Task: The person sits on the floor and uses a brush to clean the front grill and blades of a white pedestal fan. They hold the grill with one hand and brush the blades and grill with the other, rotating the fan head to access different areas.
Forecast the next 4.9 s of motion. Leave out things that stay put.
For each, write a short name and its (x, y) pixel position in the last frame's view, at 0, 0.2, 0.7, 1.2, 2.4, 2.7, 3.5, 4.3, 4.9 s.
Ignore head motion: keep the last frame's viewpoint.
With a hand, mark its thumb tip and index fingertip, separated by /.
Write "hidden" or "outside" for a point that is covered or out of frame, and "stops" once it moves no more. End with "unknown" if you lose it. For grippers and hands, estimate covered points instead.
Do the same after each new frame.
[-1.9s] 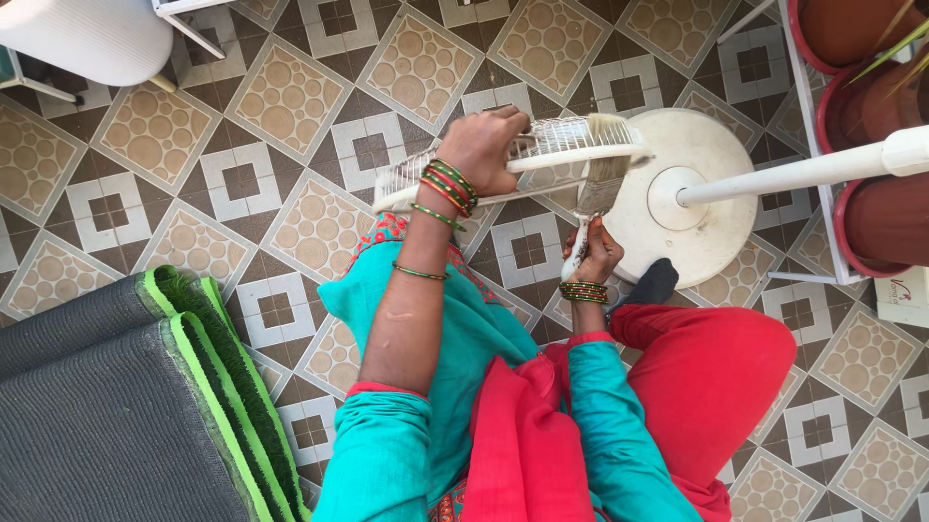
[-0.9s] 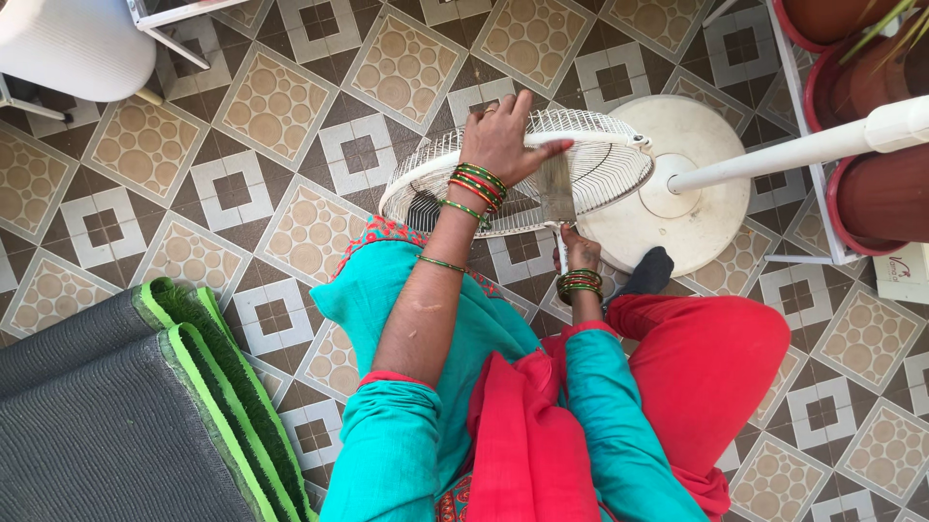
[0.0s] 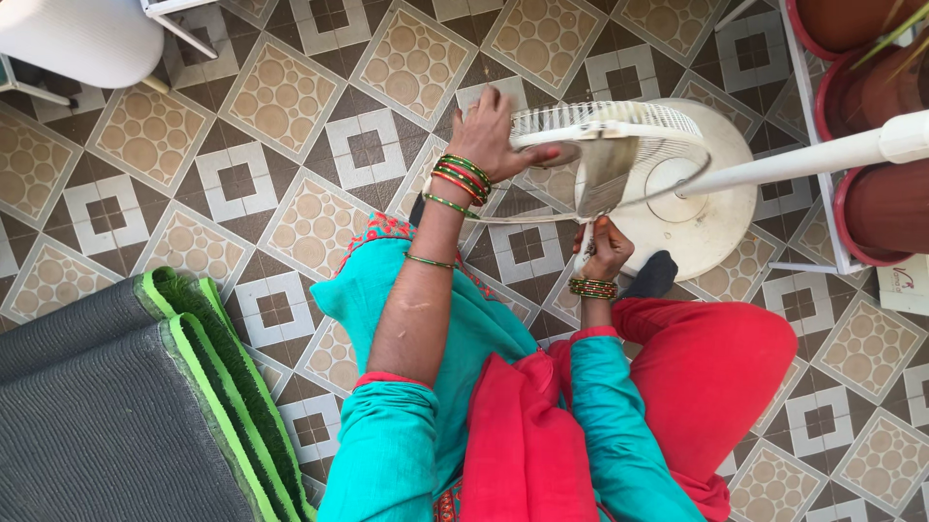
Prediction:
white wire fan grill: (566, 162) (557, 162) (551, 170) stops
white-handled paintbrush: (597, 200) (573, 198) (559, 202) (624, 185) (560, 200) (574, 194) (654, 195) (659, 191) (580, 186)
left hand: (555, 156)/(509, 101) (556, 135)/(524, 101) (567, 146)/(530, 115) (550, 135)/(542, 112) (546, 137)/(545, 123) (542, 134)/(540, 120) (538, 131)/(535, 120) (538, 130)/(533, 117) (551, 114)/(527, 115)
right hand: (605, 219)/(585, 227) (579, 220)/(565, 227) (566, 219)/(557, 222) (623, 212)/(605, 221) (561, 215)/(556, 235) (578, 210)/(570, 225) (661, 215)/(637, 214) (648, 212)/(634, 216) (574, 216)/(571, 213)

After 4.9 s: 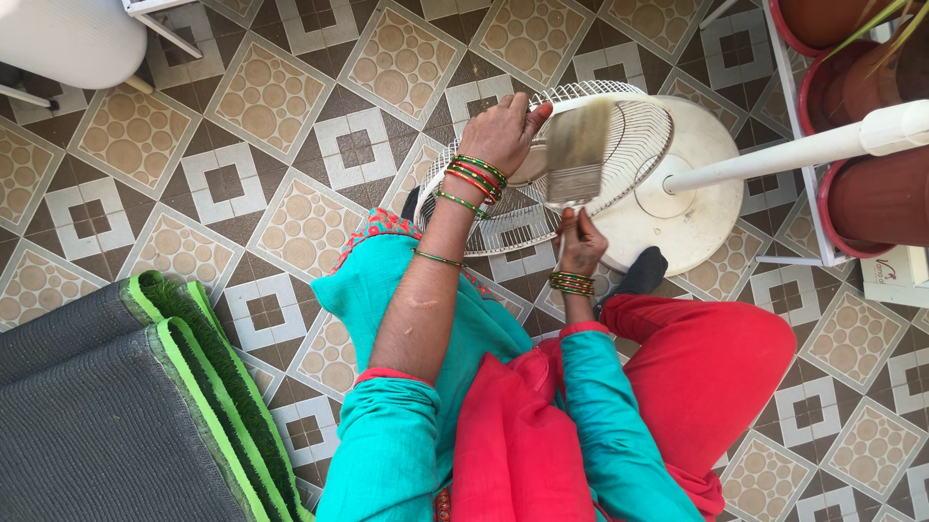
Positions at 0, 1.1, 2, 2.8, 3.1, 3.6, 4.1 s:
white-handled paintbrush: (575, 181) (656, 187) (649, 182) (508, 205) (483, 217) (468, 238) (488, 250)
left hand: (546, 109)/(521, 110) (545, 128)/(527, 119) (536, 127)/(529, 118) (534, 100)/(519, 124) (532, 100)/(517, 123) (500, 133)/(513, 113) (503, 134)/(513, 114)
right hand: (569, 211)/(567, 208) (642, 207)/(637, 214) (631, 213)/(645, 204) (498, 234)/(509, 216) (484, 252)/(485, 224) (496, 262)/(471, 245) (507, 265)/(494, 253)

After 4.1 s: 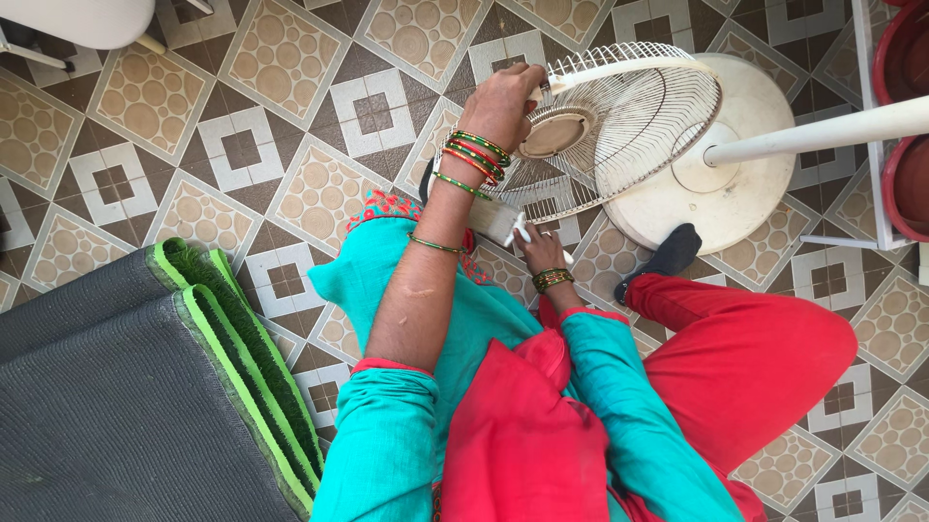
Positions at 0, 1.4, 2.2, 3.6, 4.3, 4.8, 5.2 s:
white-handled paintbrush: (508, 226) (690, 154) (651, 140) (495, 227) (655, 197) (679, 160) (641, 193)
right hand: (527, 243)/(514, 230) (696, 186)/(701, 186) (632, 177)/(639, 162) (513, 247)/(498, 225) (660, 207)/(663, 198) (683, 192)/(692, 169) (642, 189)/(631, 189)

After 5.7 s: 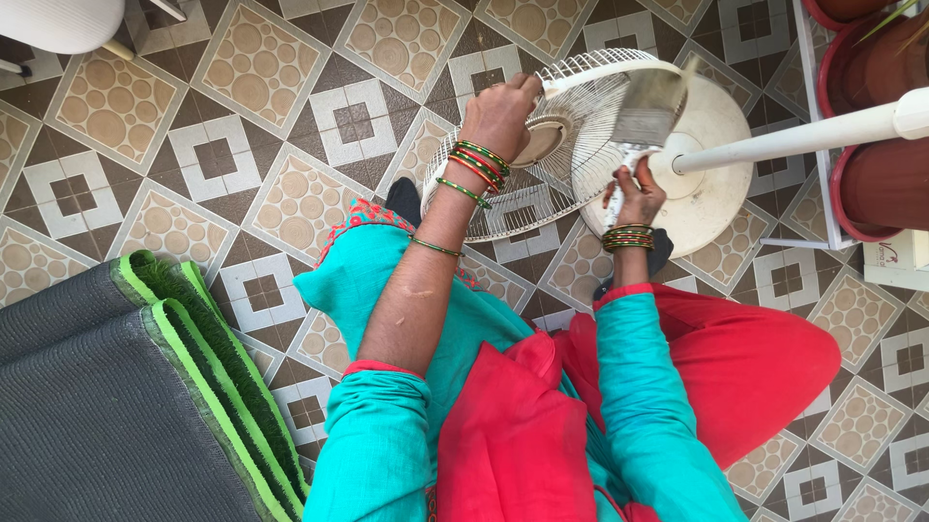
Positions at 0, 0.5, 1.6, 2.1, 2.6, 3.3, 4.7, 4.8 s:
white wire fan grill: (555, 142) (557, 149) (572, 148) (569, 146) (572, 150) (564, 153) (571, 160) (565, 152)
white-handled paintbrush: (640, 133) (544, 169) (493, 242) (610, 217) (513, 236) (584, 160) (670, 183) (662, 187)
left hand: (525, 108)/(533, 93) (544, 78)/(531, 100) (538, 118)/(543, 105) (545, 115)/(547, 106) (548, 118)/(551, 111) (523, 114)/(548, 102) (563, 130)/(574, 109) (567, 124)/(571, 104)
right hand: (621, 168)/(627, 154) (537, 203)/(540, 201) (512, 262)/(495, 242) (611, 233)/(613, 217) (517, 250)/(517, 245) (589, 201)/(604, 168) (655, 216)/(671, 208) (649, 215)/(661, 208)

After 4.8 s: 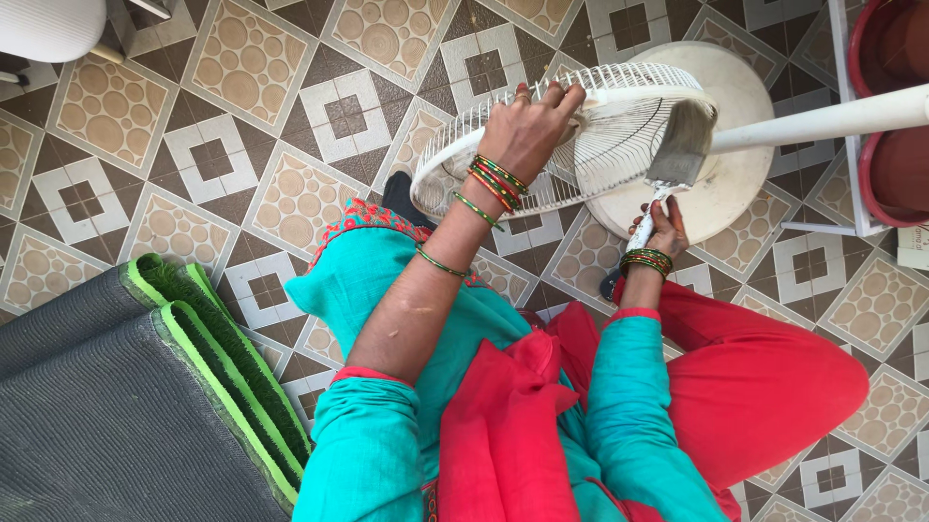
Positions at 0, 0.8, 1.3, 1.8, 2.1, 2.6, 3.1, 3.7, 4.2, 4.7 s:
white-handled paintbrush: (672, 171) (590, 209) (599, 182) (624, 136) (576, 149) (505, 198) (477, 217) (583, 200) (548, 222) (500, 208)
left hand: (563, 114)/(566, 92) (577, 134)/(580, 106) (564, 111)/(557, 93) (564, 112)/(568, 91) (560, 110)/(562, 89) (553, 108)/(545, 88) (550, 100)/(543, 85) (560, 117)/(553, 85) (555, 114)/(552, 87) (549, 113)/(547, 84)
right hand: (657, 201)/(671, 193) (592, 204)/(578, 211) (600, 187)/(589, 194) (615, 157)/(616, 148) (568, 177)/(578, 156) (502, 221)/(511, 194) (499, 242)/(484, 218) (591, 218)/(594, 200) (560, 227)/(576, 224) (501, 220)/(499, 197)

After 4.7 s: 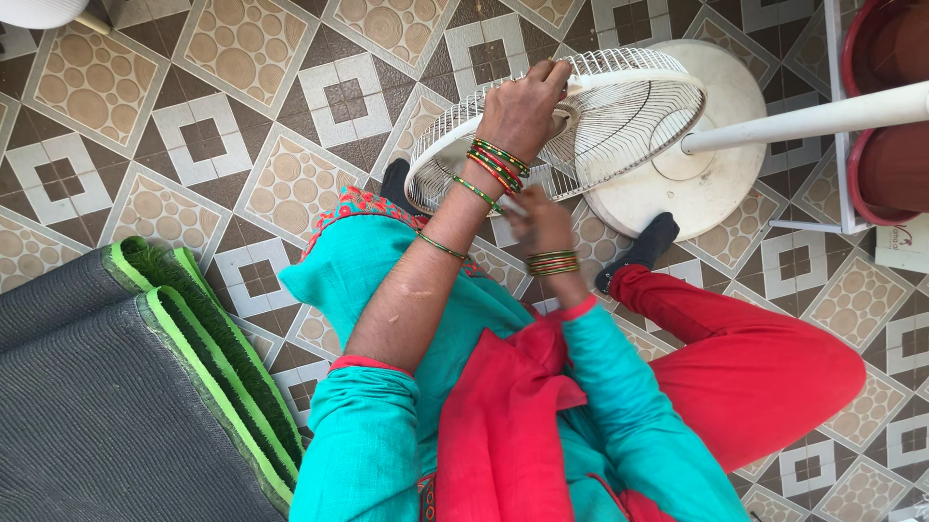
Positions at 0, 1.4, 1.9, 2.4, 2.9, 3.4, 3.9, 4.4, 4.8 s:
white-handled paintbrush: (505, 200) (583, 194) (523, 224) (595, 181) (617, 146) (572, 145) (495, 198) (504, 210) (571, 189)
left hand: (560, 104)/(560, 75) (569, 114)/(572, 80) (566, 108)/(568, 77) (571, 116)/(575, 84) (565, 108)/(569, 82) (557, 101)/(558, 81) (539, 88)/(539, 73) (538, 88)/(537, 71) (543, 93)/(548, 72)
right hand: (506, 212)/(505, 189) (586, 188)/(569, 197) (533, 222)/(525, 234) (599, 195)/(595, 198) (612, 176)/(616, 170) (567, 179)/(583, 158) (498, 226)/(500, 197) (521, 238)/(511, 215) (582, 208)/(580, 196)

